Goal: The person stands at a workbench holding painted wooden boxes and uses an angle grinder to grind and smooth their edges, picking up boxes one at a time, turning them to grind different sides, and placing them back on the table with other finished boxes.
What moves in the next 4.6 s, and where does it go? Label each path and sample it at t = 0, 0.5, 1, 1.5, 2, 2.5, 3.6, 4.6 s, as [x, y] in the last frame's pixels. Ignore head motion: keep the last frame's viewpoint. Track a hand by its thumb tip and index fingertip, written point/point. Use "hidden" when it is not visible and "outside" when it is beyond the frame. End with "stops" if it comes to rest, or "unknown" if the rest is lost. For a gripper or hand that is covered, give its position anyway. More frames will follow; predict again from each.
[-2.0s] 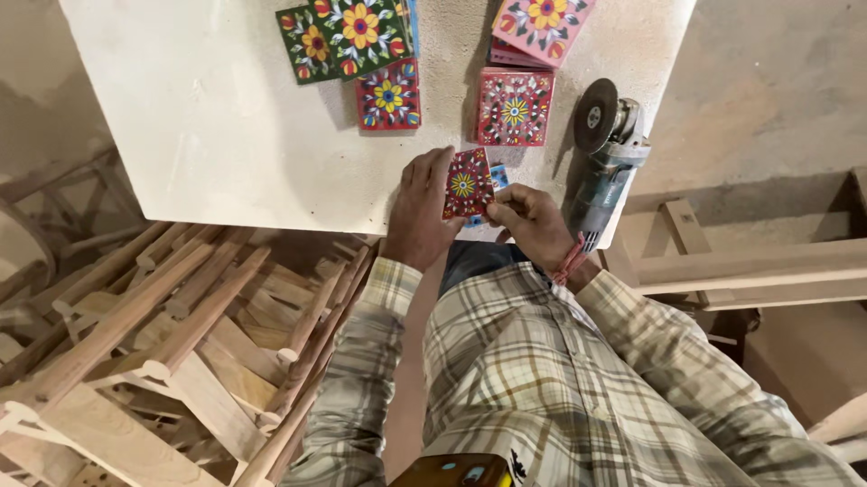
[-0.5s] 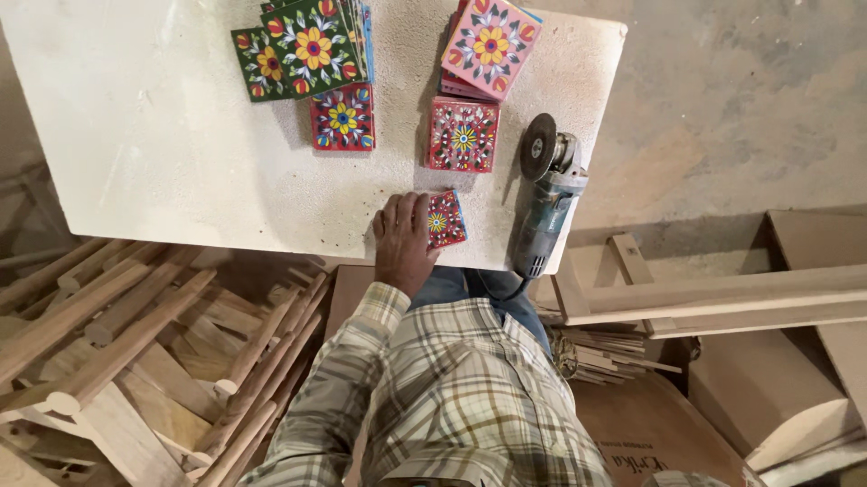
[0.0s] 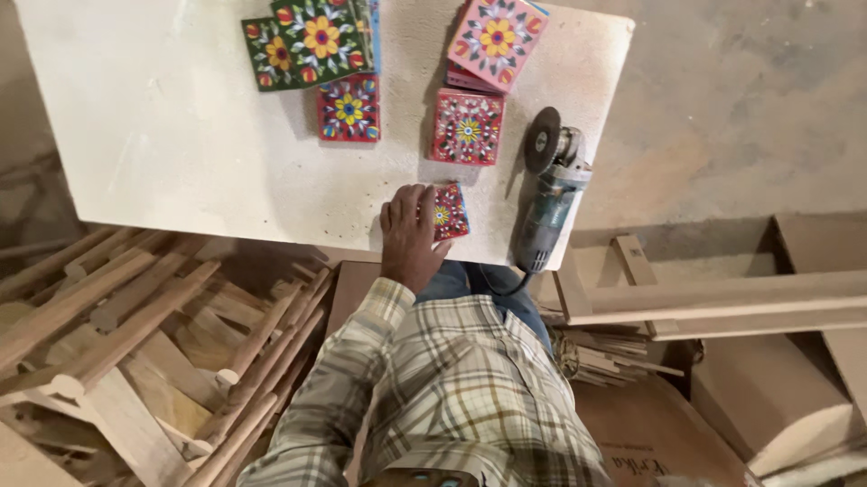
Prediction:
small dark red patterned tile: [442, 214] [440, 221] [440, 221] [440, 221] [440, 221] [440, 221] [460, 215] [459, 215]
left hand: [454, 240]/[435, 187] [614, 354]/[618, 322] [655, 405]/[681, 386] [654, 454]/[655, 428] outside/[649, 476] outside [480, 251]/[485, 197] [476, 242]/[478, 186]
right hand: [720, 437]/[714, 440] [643, 348]/[633, 339] [665, 414]/[660, 371] [670, 466]/[668, 439] outside/[663, 480] outside [573, 277]/[568, 272] [541, 252]/[542, 249]

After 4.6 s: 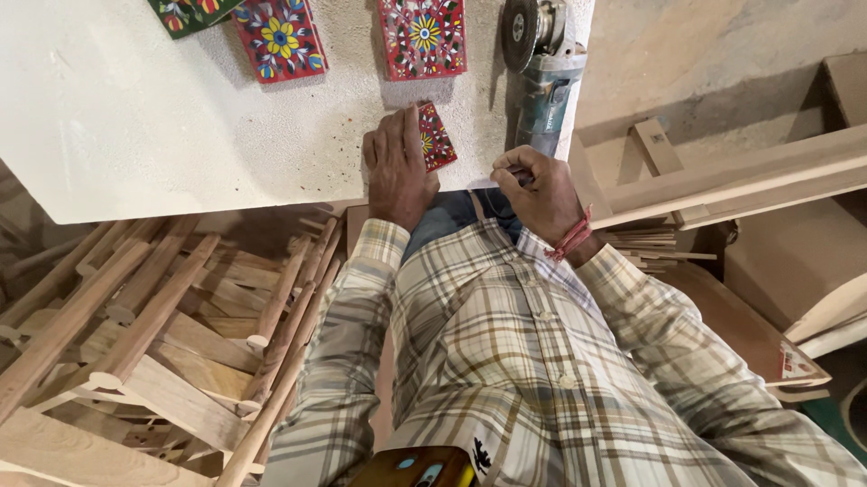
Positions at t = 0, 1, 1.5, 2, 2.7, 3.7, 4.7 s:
small dark red patterned tile: [429, 139] [494, 203] [502, 227] [510, 239] [501, 248] [499, 241] [337, 88]
blue and white patterned tile: hidden [516, 201] [528, 231] [538, 247] [527, 257] [527, 240] [389, 134]
left hand: [426, 173]/[408, 104] [514, 268]/[466, 180] [519, 298]/[487, 202] [522, 307]/[502, 211] [505, 314]/[482, 227] [499, 300]/[475, 209] [304, 96]/[296, 37]
right hand: [495, 173]/[498, 168] [541, 251]/[491, 197] [545, 265]/[503, 211] [547, 261]/[507, 206] [524, 259]/[482, 199] [521, 265]/[486, 199] [499, 191]/[489, 171]

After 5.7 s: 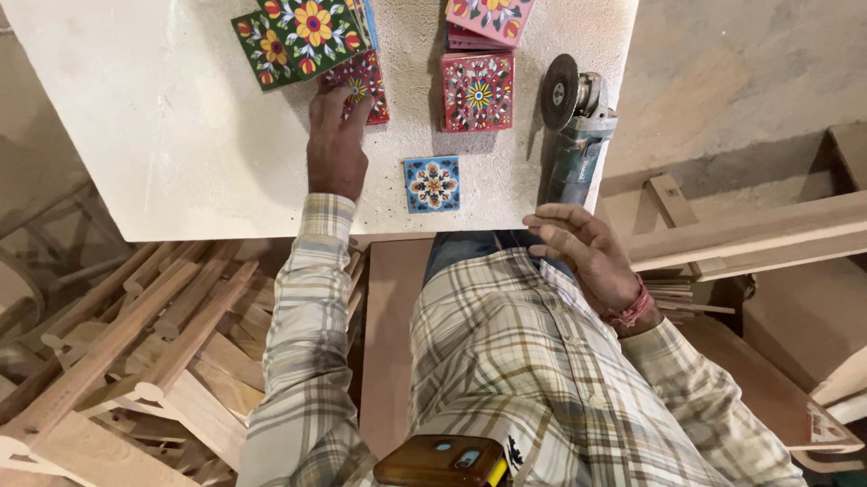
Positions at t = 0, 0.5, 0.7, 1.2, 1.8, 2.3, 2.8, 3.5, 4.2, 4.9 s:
larger red patterned tile: [478, 93] [478, 93] [478, 93] [478, 93] [478, 93] [478, 93] [534, 69] [569, 194] [579, 208] [563, 207]
left hand: [353, 128]/[367, 99] [247, 164]/[217, 118] [620, 131]/[570, 48] [528, 172]/[548, 158] outside [575, 245]/[535, 216] [543, 110]/[555, 35] [607, 246]/[584, 160] [624, 279]/[626, 170] [654, 277]/[591, 186]

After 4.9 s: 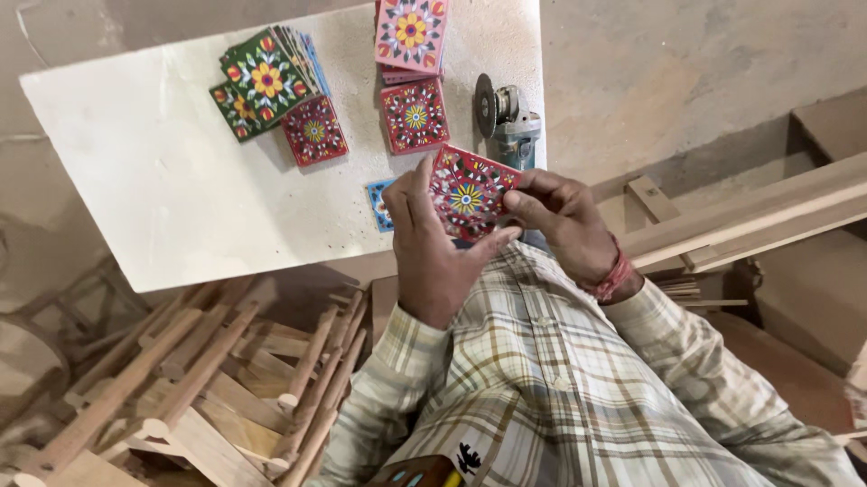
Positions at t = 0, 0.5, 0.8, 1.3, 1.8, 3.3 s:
larger red patterned tile: [467, 198] [480, 193] [490, 222] [526, 342] [420, 212] [518, 113]
angle grinder: [513, 135] [513, 135] [513, 135] [513, 135] [511, 140] [706, 227]
left hand: [507, 228]/[426, 158] [448, 218]/[441, 179] [484, 259]/[469, 232] [562, 310]/[584, 295] [426, 203]/[426, 198] [545, 113]/[534, 101]
right hand: [514, 197]/[498, 192] [530, 187]/[512, 177] [544, 205]/[525, 193] [624, 290]/[614, 281] [493, 184]/[536, 149] [716, 242]/[692, 210]

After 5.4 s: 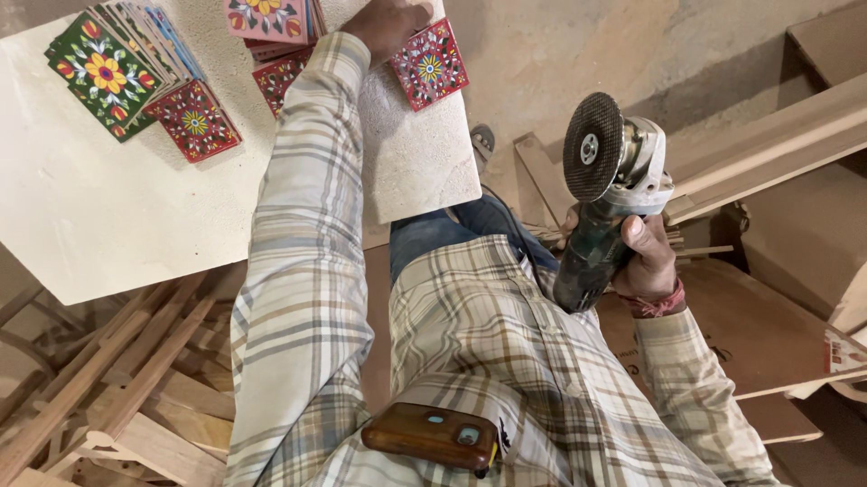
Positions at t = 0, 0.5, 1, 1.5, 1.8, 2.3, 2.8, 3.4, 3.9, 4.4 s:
larger red patterned tile: [429, 66] [444, 70] [457, 73] stops
angle grinder: [607, 206] [594, 198] [598, 187] [550, 137] [543, 129] [543, 124] [540, 122] [533, 121] [541, 108] [536, 111]
left hand: [439, 20]/[441, 16] [434, 66]/[445, 39] [436, 75]/[447, 69] [443, 83]/[445, 75] [440, 86]/[443, 75] [438, 85]/[441, 80] [434, 81]/[438, 78] [441, 81]/[445, 70] stops
right hand: [633, 223]/[595, 182] [611, 201]/[576, 189] [609, 175]/[580, 180] [534, 119]/[534, 140] [526, 114]/[522, 123] [523, 108]/[529, 115] [518, 108]/[525, 115] [508, 108]/[533, 114] [521, 94]/[523, 101] [514, 99]/[520, 111]

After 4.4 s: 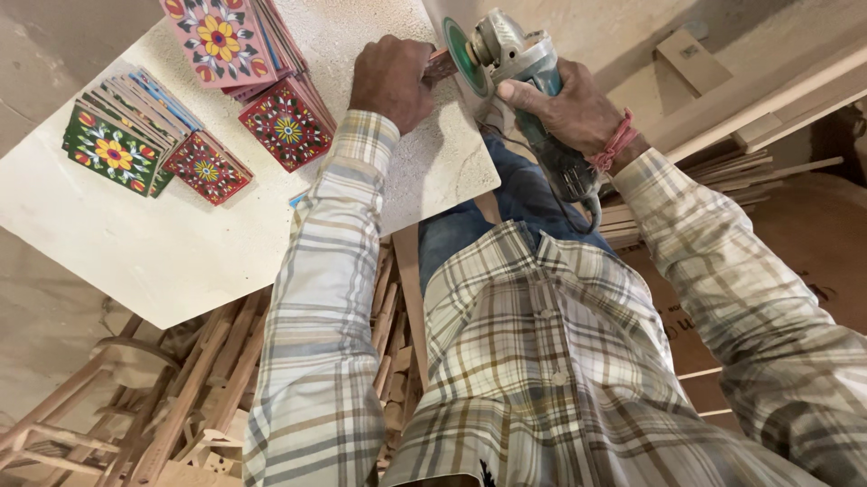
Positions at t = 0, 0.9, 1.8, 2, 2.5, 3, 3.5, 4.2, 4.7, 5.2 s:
larger red patterned tile: [439, 66] [438, 66] [411, 102] [417, 94] [439, 65] [442, 63] stops
angle grinder: [535, 97] [545, 99] [578, 148] [577, 145] [544, 121] [533, 111] [533, 104] [524, 102] [533, 109] [524, 104]
left hand: [419, 83]/[424, 69] [428, 80]/[427, 68] [430, 104]/[425, 86] [433, 99]/[431, 88] [431, 73]/[433, 64] [427, 75]/[430, 69] [424, 77]/[428, 69] [422, 79]/[425, 67] [422, 73]/[428, 62] [421, 71]/[427, 60]
right hand: [504, 95]/[520, 96] [519, 92]/[534, 96] [588, 124]/[558, 133] [586, 120]/[554, 131] [549, 88]/[529, 125] [531, 81]/[521, 120] [527, 77]/[515, 105] [517, 72]/[501, 105] [529, 76]/[515, 106] [515, 76]/[509, 110]

